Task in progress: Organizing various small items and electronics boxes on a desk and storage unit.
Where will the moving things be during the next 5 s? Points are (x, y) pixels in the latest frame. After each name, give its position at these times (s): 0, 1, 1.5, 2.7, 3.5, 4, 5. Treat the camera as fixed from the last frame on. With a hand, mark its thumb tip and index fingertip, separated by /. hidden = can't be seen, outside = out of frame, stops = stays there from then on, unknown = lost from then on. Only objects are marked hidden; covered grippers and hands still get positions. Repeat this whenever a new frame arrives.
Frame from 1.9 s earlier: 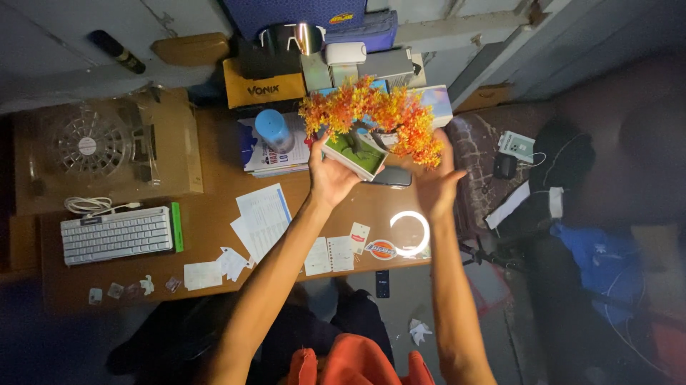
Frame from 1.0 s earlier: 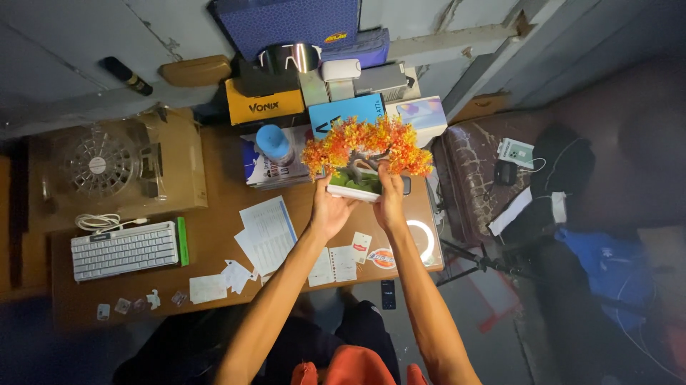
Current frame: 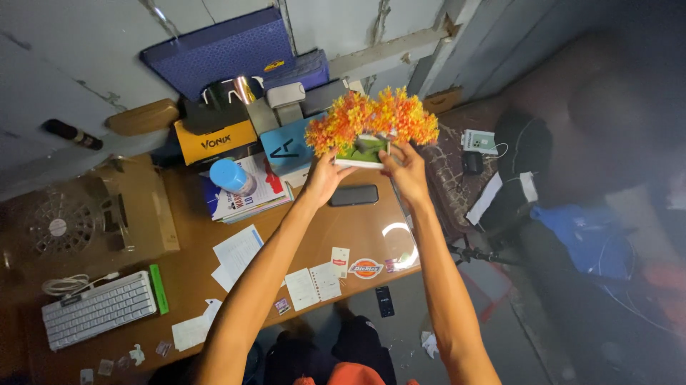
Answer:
orange artificial bonsai in white pot: (370, 128) (376, 106) (380, 108) (397, 85) (384, 96) stops
left hand: (333, 147)/(342, 140) (334, 135)/(331, 125) (337, 139)/(332, 126) (343, 143)/(339, 124) (345, 145)/(342, 126) (344, 146)/(341, 128) (341, 182)/(339, 166)
right hand: (382, 153)/(384, 142) (387, 121)/(389, 122) (391, 125)/(395, 123) (403, 111)/(409, 107) (393, 116)/(400, 118) (389, 115)/(397, 122) (371, 179)/(378, 154)

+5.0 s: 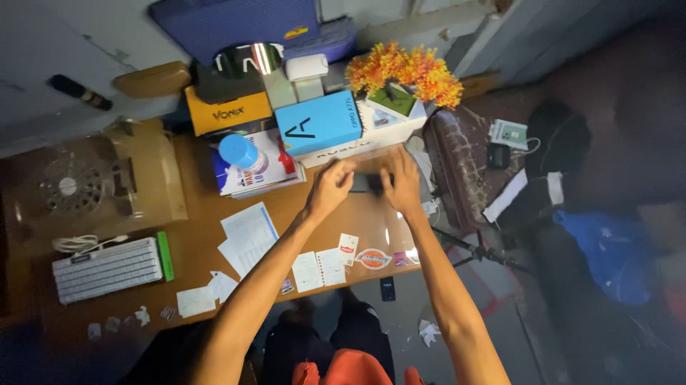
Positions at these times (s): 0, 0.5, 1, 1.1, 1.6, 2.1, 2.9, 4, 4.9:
black glasses case: (370, 183) (361, 195) (339, 183) (335, 179) (324, 173) (309, 174) (278, 109) (309, 81) (296, 115)
left hand: (355, 175)/(353, 157) (325, 204)/(323, 199) (332, 198)/(325, 177) (321, 184)/(318, 171) (310, 193)/(304, 173) (273, 172)/(281, 164) (262, 125)/(248, 90) (293, 104)/(282, 73) (317, 171)/(328, 166)
right hand: (385, 171)/(396, 145) (369, 212)/(375, 187) (370, 168)/(364, 175) (372, 160)/(358, 167) (368, 153)/(349, 152) (349, 153)/(333, 171) (302, 134)/(315, 95) (333, 90)/(339, 61) (340, 150)/(344, 105)

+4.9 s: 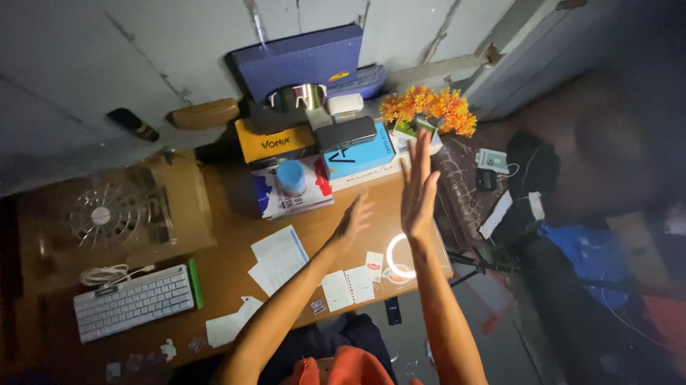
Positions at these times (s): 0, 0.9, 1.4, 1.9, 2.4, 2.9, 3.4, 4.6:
tan glasses case: (204, 113) (204, 113) (204, 113) (204, 113) (201, 125) (166, 166) (243, 229) (319, 194)
small black bottle with gold label: (134, 124) (134, 124) (134, 124) (134, 124) (128, 134) (131, 181) (217, 227) (276, 195)
left hand: (360, 198)/(364, 193) (254, 254)/(238, 233) (143, 220)/(135, 202) (142, 155)/(109, 143) (124, 134)/(92, 131) (117, 186)/(114, 177) (195, 226)/(207, 226) (295, 202)/(285, 206)
right hand: (429, 173)/(421, 138) (263, 246)/(262, 217) (159, 219)/(159, 184) (177, 167)/(162, 134) (198, 138)/(182, 113) (156, 168)/(157, 157) (255, 238)/(248, 220) (336, 202)/(351, 174)

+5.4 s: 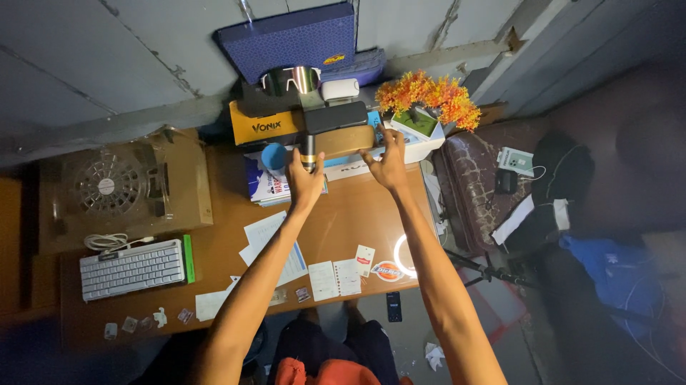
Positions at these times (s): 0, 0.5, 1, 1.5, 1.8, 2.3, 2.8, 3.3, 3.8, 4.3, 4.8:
small black bottle with gold label: (309, 152) (350, 161) (364, 161) (374, 173) (373, 155) (358, 183) (334, 171) (348, 165) (349, 156) (340, 163) (362, 175)
left hand: (323, 153)/(310, 156) (346, 159)/(354, 155) (361, 187)/(361, 170) (376, 199)/(367, 178) (367, 193)/(348, 178) (364, 170)/(364, 166) (322, 148)/(340, 153) (335, 153)/(352, 152) (342, 150)/(355, 142) (324, 149)/(337, 141) (361, 181)/(364, 166)
right hand: (361, 151)/(380, 125) (358, 148)/(356, 134) (381, 145)/(372, 134) (378, 141)/(379, 118) (361, 167)/(363, 137) (378, 167)/(359, 145) (374, 178)/(382, 148) (342, 222)/(356, 178) (344, 191)/(363, 147) (357, 201)/(364, 178) (364, 202)/(370, 182)

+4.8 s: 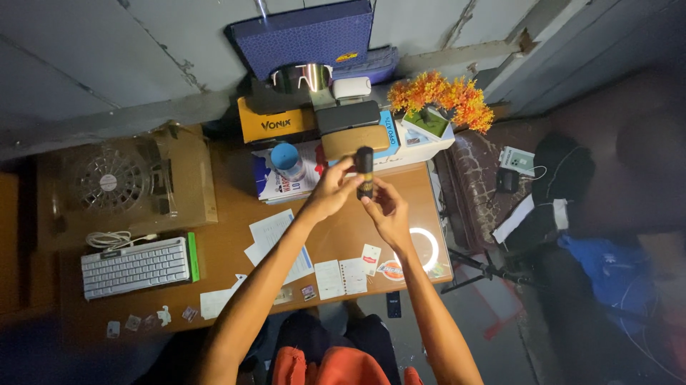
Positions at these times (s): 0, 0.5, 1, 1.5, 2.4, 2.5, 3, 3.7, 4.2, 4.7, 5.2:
small black bottle with gold label: (364, 173) (378, 178) (322, 170) (311, 150) (292, 149) stops
clear bottle with blue cap: (287, 161) (287, 161) (282, 151) (279, 143) (270, 147) stops
white-framed mirrored sunglasses: (301, 78) (301, 78) (301, 78) (301, 78) (301, 78) (301, 78) (326, 72) (323, 86) (332, 177) (330, 187) (346, 170)
left hand: (361, 178)/(365, 163) (313, 162)/(303, 131) (292, 166)/(276, 135) (293, 161)/(282, 128) (291, 105)/(282, 74) (298, 96)/(295, 65) (297, 77)/(302, 61) (314, 94)/(307, 80) (335, 157)/(334, 160) (326, 167)/(338, 157) (315, 149)/(324, 152)
right hand: (364, 199)/(370, 179) (364, 194)/(380, 175) (318, 181)/(326, 163) (315, 162)/(318, 137) (326, 210)/(339, 183) (331, 216)/(343, 189) (349, 232)/(361, 209) (350, 229)/(357, 208) (365, 170)/(367, 147) (365, 173)/(358, 157) (379, 167)/(380, 149)

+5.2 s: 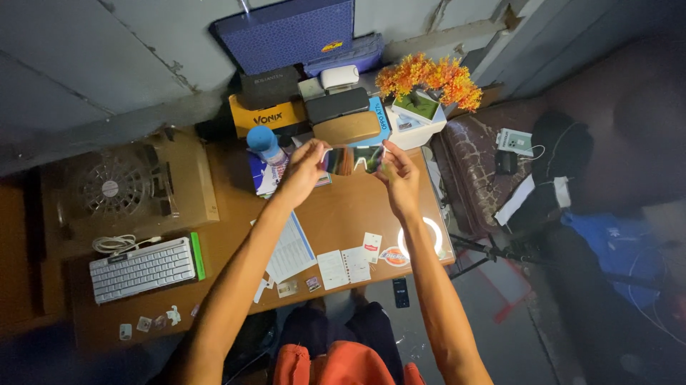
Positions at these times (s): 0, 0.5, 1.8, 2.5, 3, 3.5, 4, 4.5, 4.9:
white-framed mirrored sunglasses: (354, 160) (353, 160) (366, 155) (365, 151) (364, 158) (363, 160) (354, 158) (286, 80) (280, 72)
left hand: (319, 145)/(328, 148) (317, 147)/(323, 150) (334, 147)/(336, 154) (333, 144)/(338, 150) (333, 147)/(336, 152) (324, 149)/(329, 151) (325, 152)/(331, 147) (271, 88)/(262, 80) (269, 82)/(262, 78)
right hand: (383, 160)/(384, 142) (342, 190)/(355, 149) (332, 207)/(341, 168) (341, 213)/(341, 180) (367, 185)/(378, 147) (392, 174)/(399, 147) (390, 154)/(385, 144) (331, 78)/(332, 71) (318, 67)/(323, 62)

